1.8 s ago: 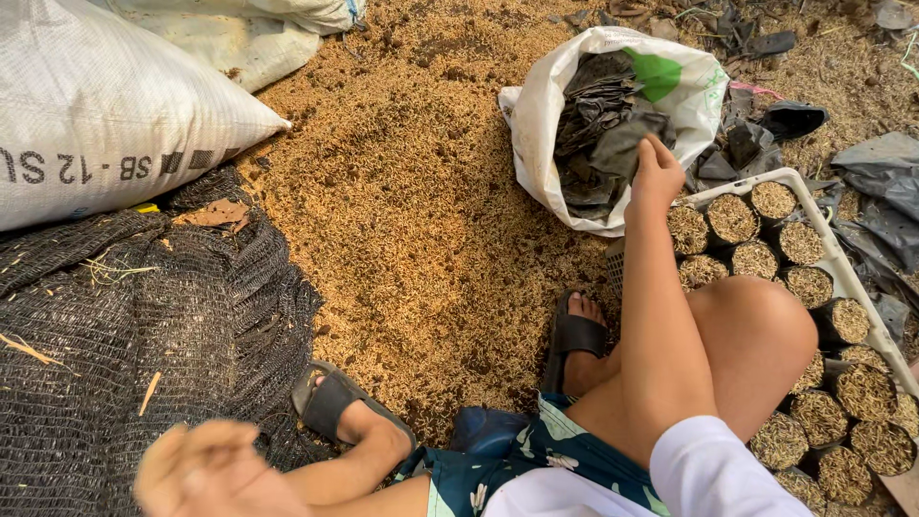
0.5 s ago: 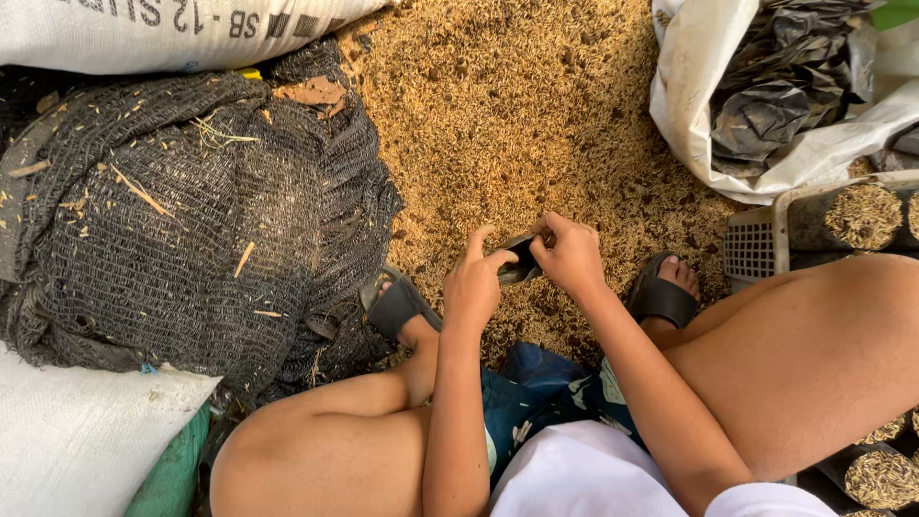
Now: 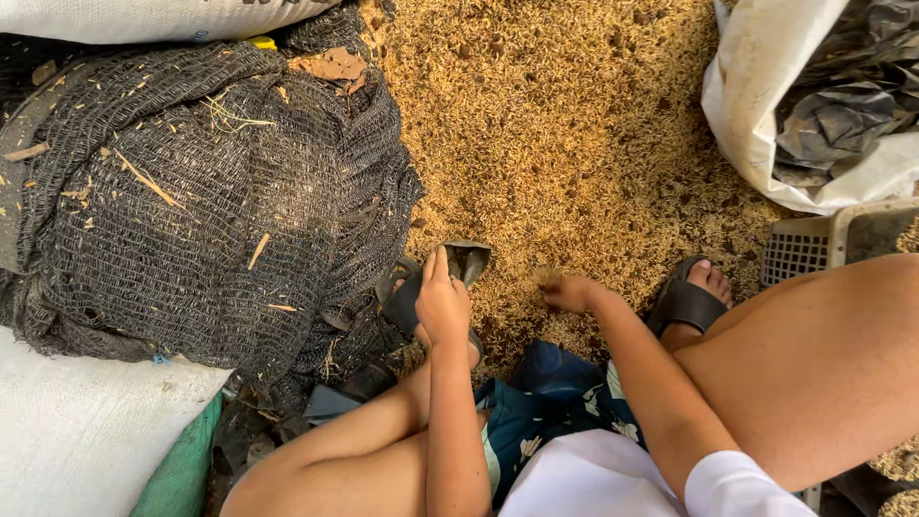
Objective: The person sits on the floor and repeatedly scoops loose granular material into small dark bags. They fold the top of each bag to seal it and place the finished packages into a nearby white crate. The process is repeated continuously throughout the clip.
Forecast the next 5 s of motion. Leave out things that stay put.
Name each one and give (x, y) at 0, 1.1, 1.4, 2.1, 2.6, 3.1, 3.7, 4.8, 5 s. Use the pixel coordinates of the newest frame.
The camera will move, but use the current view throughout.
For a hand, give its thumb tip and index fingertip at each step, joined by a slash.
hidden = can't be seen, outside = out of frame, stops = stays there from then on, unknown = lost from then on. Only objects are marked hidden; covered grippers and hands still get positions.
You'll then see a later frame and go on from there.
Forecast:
small black plastic planting bag: (462, 264) (528, 246) (542, 254) (517, 261) (517, 261) (528, 265) (518, 269) (520, 279) (511, 276)
left hand: (451, 276)/(438, 244) (517, 260)/(501, 228) (545, 266)/(536, 240) (504, 269)/(494, 238) (508, 279)/(500, 243) (515, 274)/(509, 235) (513, 283)/(506, 239) (518, 289)/(520, 251) (512, 285)/(508, 243)
right hand: (542, 300)/(542, 287) (565, 255)/(567, 229) (547, 244)/(543, 228) (535, 285)/(534, 278) (567, 284)/(561, 251) (523, 259)/(524, 245) (524, 279)/(517, 250) (520, 278)/(521, 273) (517, 279)/(518, 268)

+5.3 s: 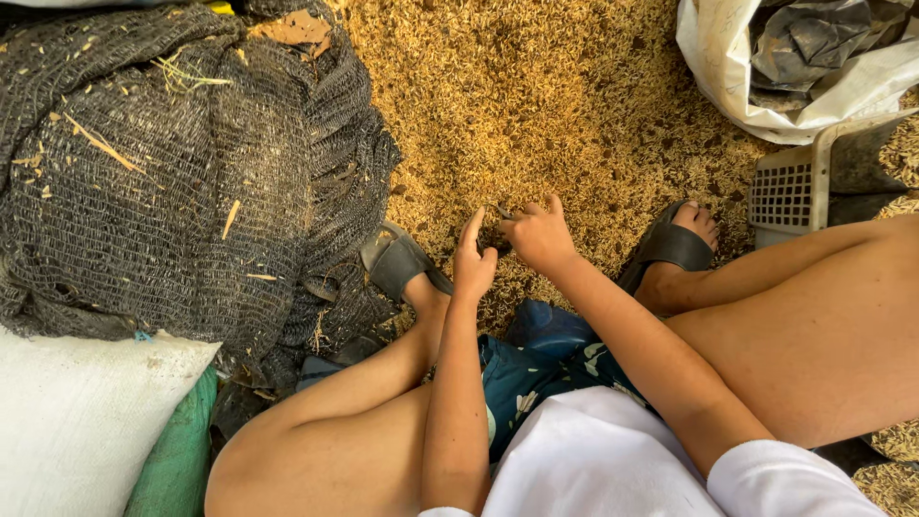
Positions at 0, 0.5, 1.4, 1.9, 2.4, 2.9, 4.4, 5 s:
small black plastic planting bag: (494, 233) (467, 226) (436, 204) (512, 187) (532, 213) (521, 220) (503, 232) (509, 243)
left hand: (490, 248)/(480, 204) (460, 242)/(438, 204) (439, 225)/(410, 188) (503, 213)/(490, 168) (524, 232)/(519, 194) (516, 241)/(507, 199) (493, 228)/(480, 228) (497, 229)/(505, 238)
right hand: (508, 236)/(508, 232) (511, 225)/(510, 220) (515, 123)/(532, 62) (545, 236)/(527, 219) (532, 217)/(530, 193) (523, 235)/(514, 223) (528, 250)/(533, 201) (526, 268)/(517, 253)

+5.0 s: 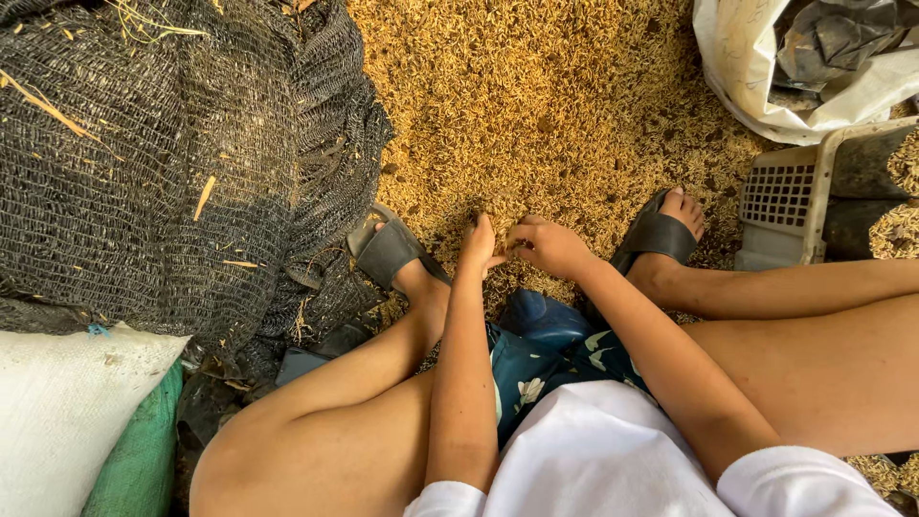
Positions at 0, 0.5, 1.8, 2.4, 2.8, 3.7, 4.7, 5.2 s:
left hand: (484, 214)/(491, 223) (497, 219)/(460, 205) (499, 241)/(498, 263) (505, 240)/(506, 251) (489, 214)/(475, 219) (493, 203)/(482, 195) (503, 203)/(501, 199) (497, 204)/(502, 196)
right hand: (516, 259)/(507, 243) (540, 223)/(537, 186) (539, 249)/(497, 231) (530, 254)/(505, 232) (529, 246)/(511, 214) (519, 249)/(546, 225) (495, 268)/(492, 225) (503, 279)/(499, 240)

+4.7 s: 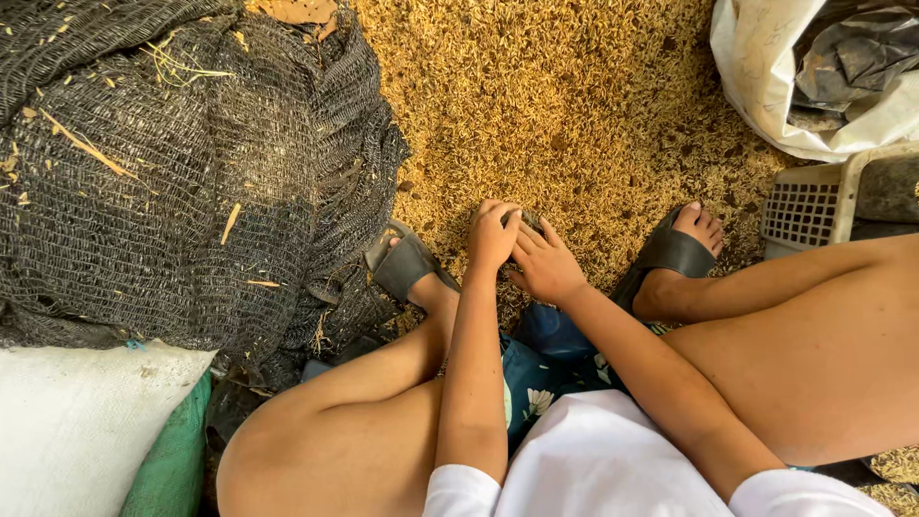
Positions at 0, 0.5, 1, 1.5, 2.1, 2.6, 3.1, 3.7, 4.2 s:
small black plastic planting bag: (520, 230) (520, 225) (522, 236) (508, 233) (505, 234) (507, 232) (501, 234) (506, 228) (511, 232)
left hand: (518, 214)/(516, 209) (513, 215)/(517, 206) (532, 224)/(531, 217) (502, 222)/(491, 202) (491, 213)/(492, 206) (479, 220)/(466, 212) (516, 268)/(471, 255) (494, 225)/(493, 203) (493, 242)/(493, 230)
right hand: (510, 279)/(508, 236) (518, 289)/(514, 250) (510, 287)/(517, 236) (571, 149)/(582, 122) (561, 202)/(567, 198) (538, 211)/(538, 194) (551, 253)/(584, 254) (519, 235)/(525, 225) (559, 204)/(563, 187)

